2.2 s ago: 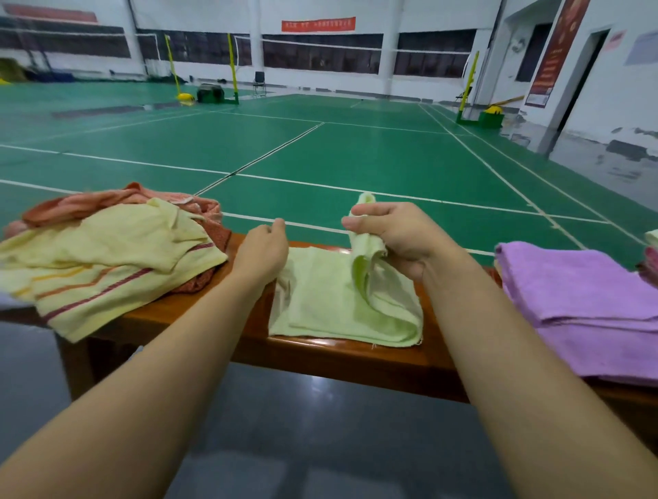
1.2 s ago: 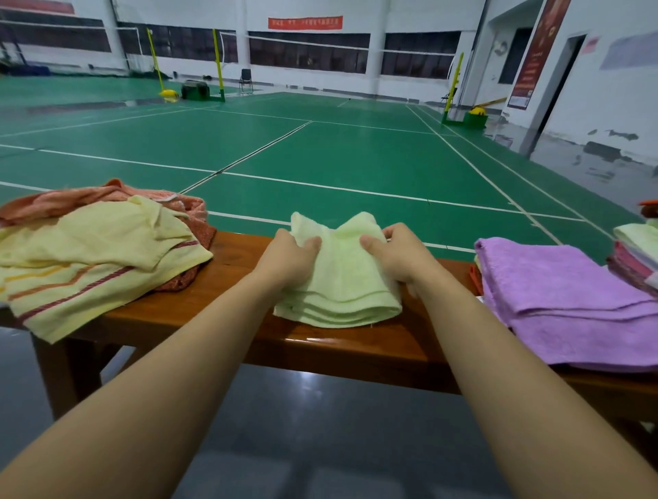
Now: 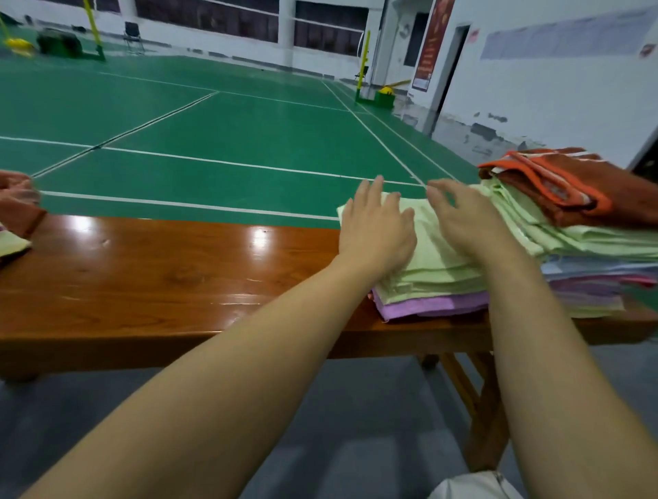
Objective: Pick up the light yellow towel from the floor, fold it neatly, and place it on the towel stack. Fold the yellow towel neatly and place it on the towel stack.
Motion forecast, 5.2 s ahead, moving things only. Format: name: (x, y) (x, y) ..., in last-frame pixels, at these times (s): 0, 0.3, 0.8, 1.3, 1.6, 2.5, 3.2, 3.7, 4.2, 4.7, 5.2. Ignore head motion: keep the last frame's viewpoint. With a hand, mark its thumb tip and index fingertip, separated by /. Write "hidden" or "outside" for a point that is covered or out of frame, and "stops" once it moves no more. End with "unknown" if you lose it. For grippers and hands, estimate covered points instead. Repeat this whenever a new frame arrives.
pale green towel: (424, 252) (421, 262) (397, 247) stops
yellow striped towel: (10, 243) (10, 243) (10, 243) (10, 243) outside outside (18, 279) (83, 286) (68, 287) (81, 260) (140, 234)
left hand: (407, 208)/(390, 187) (405, 225)/(387, 209) (240, 206)/(223, 187) outside outside (266, 269)/(271, 278) (153, 253)/(137, 229) (190, 238)/(177, 249) (10, 182)/(20, 207) outside/(1, 204) outside
right hand: (430, 191)/(429, 187) (412, 219)/(413, 211) (290, 199)/(293, 176) (81, 223)/(92, 196) (70, 230)/(85, 207) (222, 195)/(228, 194) (208, 246)/(237, 248) (221, 230)/(243, 229) (262, 236)/(291, 246) (321, 132)/(315, 147) (380, 132)/(387, 149)

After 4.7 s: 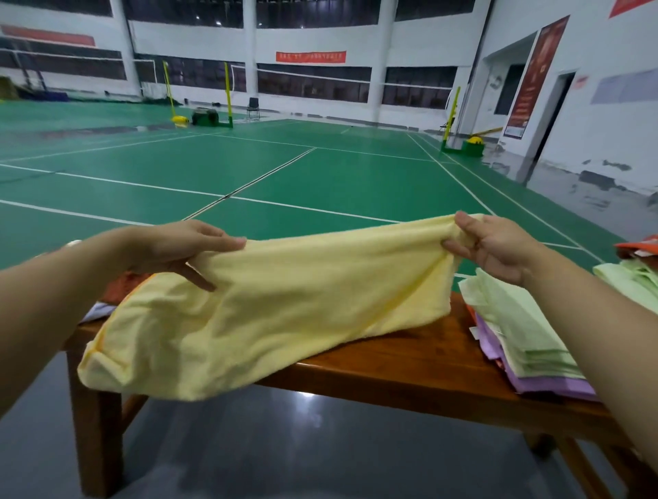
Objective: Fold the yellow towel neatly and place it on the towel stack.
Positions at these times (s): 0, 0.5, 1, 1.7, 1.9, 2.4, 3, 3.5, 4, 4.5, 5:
yellow striped towel: (283, 303) (311, 287) (384, 158) (328, 320) (331, 321) (301, 321) (293, 319) (287, 318) (286, 314) (336, 326) (340, 314)
left hand: (243, 245)/(242, 261) (250, 211)/(224, 231) (240, 93)/(215, 113) (191, 313)/(136, 321) (260, 317)/(218, 323) (536, 386)/(503, 371) (484, 362)/(482, 353) (456, 323)/(469, 326) (440, 300)/(464, 298) (467, 289)/(493, 290) (272, 247)/(309, 246)
right hand: (458, 215)/(451, 225) (508, 212)/(512, 224) (590, 113)/(575, 139) (510, 356)/(511, 371) (504, 370)/(503, 379) (556, 321)/(518, 370) (461, 278)/(493, 283) (474, 264)/(468, 264) (471, 248)/(475, 234) (506, 232)/(511, 226) (338, 215)/(346, 207)

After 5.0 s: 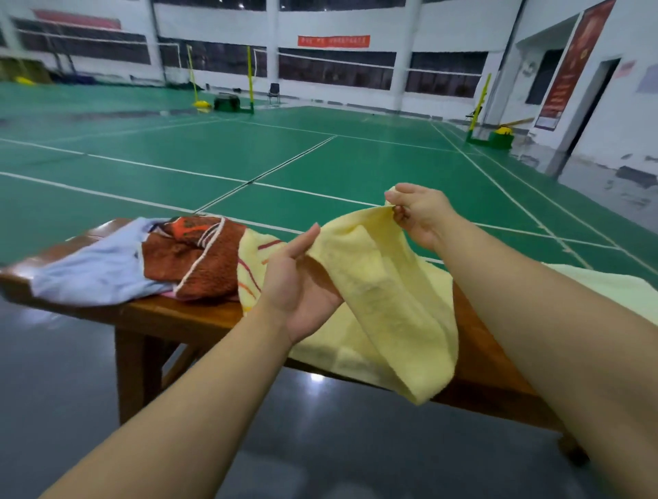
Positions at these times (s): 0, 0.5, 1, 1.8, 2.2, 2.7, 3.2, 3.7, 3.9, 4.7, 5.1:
yellow striped towel: (375, 303) (304, 312) (330, 300) (325, 299) (323, 299) (312, 301) (329, 312) (330, 301) (340, 294) (389, 314) (388, 321)
left hand: (326, 230)/(366, 230) (238, 243)/(256, 244) (236, 251)/(252, 247) (196, 243)/(205, 266) (222, 255)/(216, 272) (220, 249)/(221, 258) (233, 245)/(248, 247) (255, 288)/(253, 259) (258, 292)/(257, 263) (293, 261)/(304, 269) (294, 257)/(297, 270)
right hand: (384, 200)/(391, 192) (274, 213)/(275, 218) (251, 255)/(254, 278) (233, 242)/(228, 255) (256, 264)/(240, 283) (329, 386)/(345, 339) (370, 381)/(374, 359) (404, 336)/(402, 334) (443, 300)/(435, 305) (528, 302)/(517, 309) (507, 289)/(501, 300)

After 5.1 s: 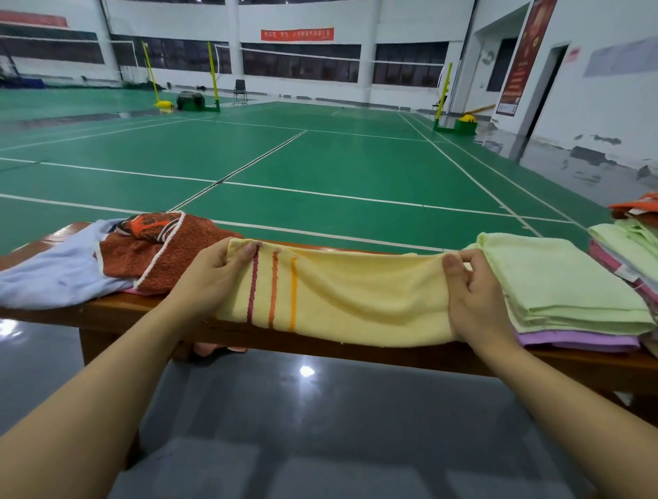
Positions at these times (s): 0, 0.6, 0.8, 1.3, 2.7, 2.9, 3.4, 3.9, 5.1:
yellow striped towel: (344, 293) (356, 284) (352, 288) (358, 290) (370, 310) (369, 304) (376, 241) (370, 266) (371, 291)
left hand: (254, 242)/(260, 255) (274, 235)/(260, 254) (278, 239)/(262, 253) (349, 275)/(333, 286) (343, 267)/(321, 270) (344, 251)/(326, 257) (344, 188)/(340, 184) (348, 226)/(348, 190) (363, 262)/(319, 270)
right hand: (448, 255)/(445, 266) (416, 245)/(424, 258) (411, 252)/(424, 259) (369, 268)/(359, 265) (379, 280)/(411, 283) (387, 265)/(407, 267) (417, 200)/(418, 201) (386, 244)/(405, 213) (383, 269)/(414, 286)

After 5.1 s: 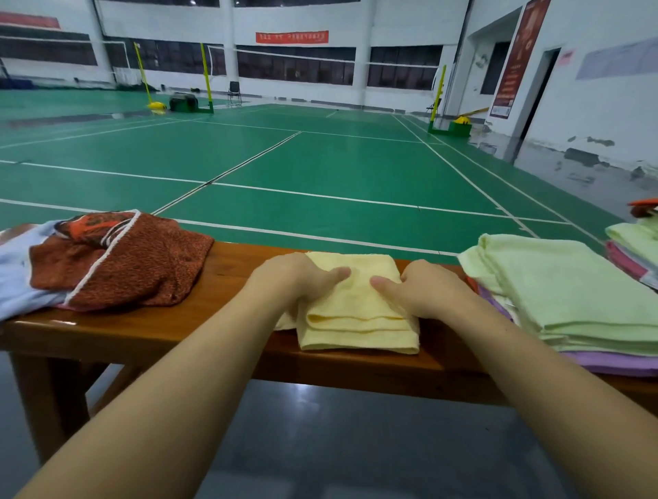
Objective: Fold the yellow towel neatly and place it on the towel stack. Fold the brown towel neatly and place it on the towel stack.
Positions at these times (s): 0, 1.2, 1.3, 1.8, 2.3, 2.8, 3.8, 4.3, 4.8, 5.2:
yellow striped towel: (355, 303) (599, 268) (593, 283) (578, 298) (560, 273) stops
brown towel with orange pattern: (121, 259) (121, 259) (121, 259) (121, 259) (121, 259) (118, 260) (217, 260) (294, 265) (290, 273) (292, 246)
left hand: (347, 269)/(298, 277) (543, 246)/(503, 215) (536, 255)/(498, 223) (566, 268)/(540, 245) (425, 208)/(409, 185) (174, 239)/(128, 216) (349, 239)/(358, 236) (283, 258)/(272, 265) (213, 261)/(195, 272) (206, 195)/(204, 220)
right hand: (370, 277)/(406, 297) (634, 242)/(622, 233) (637, 247)/(627, 248) (567, 259)/(560, 246) (480, 213)/(477, 187) (299, 243)/(297, 217) (352, 244)/(361, 245) (384, 250)/(411, 256) (406, 239)/(424, 253) (413, 207)/(433, 226)

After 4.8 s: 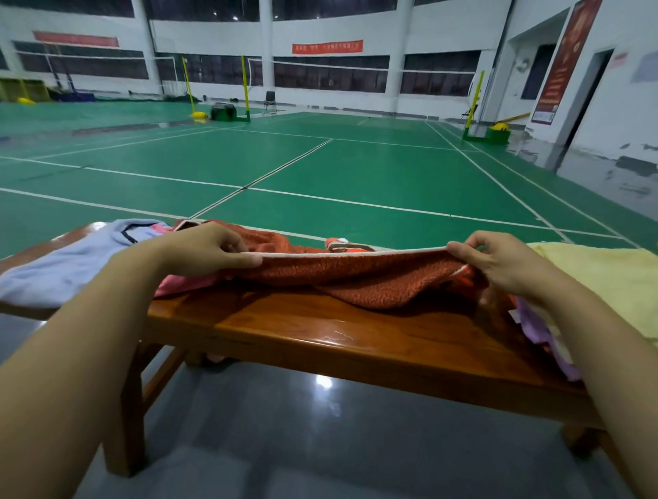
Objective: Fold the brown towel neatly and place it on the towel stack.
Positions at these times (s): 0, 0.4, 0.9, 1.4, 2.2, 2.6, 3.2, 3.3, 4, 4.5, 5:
brown towel with orange pattern: (334, 273) (336, 248) (346, 165) (309, 294) (296, 305) (304, 302) (282, 297) (279, 295) (266, 294) (269, 294) (279, 292)
left hand: (263, 260)/(245, 269) (258, 201)/(254, 222) (263, 122)/(252, 136) (222, 290)/(189, 301) (516, 308)/(483, 325) (510, 326)/(474, 327) (444, 285)/(433, 291) (440, 284)/(427, 289) (449, 292)/(439, 297) (484, 306)/(478, 306) (468, 282)/(457, 302)
right hand: (443, 246)/(460, 261) (451, 216)/(470, 235) (512, 140)/(537, 166) (456, 344)/(500, 356) (467, 250)/(486, 263) (459, 245)/(478, 254) (459, 247)/(481, 252) (466, 239)/(481, 247) (435, 244)/(470, 266) (441, 263)/(468, 274) (479, 213)/(493, 235)

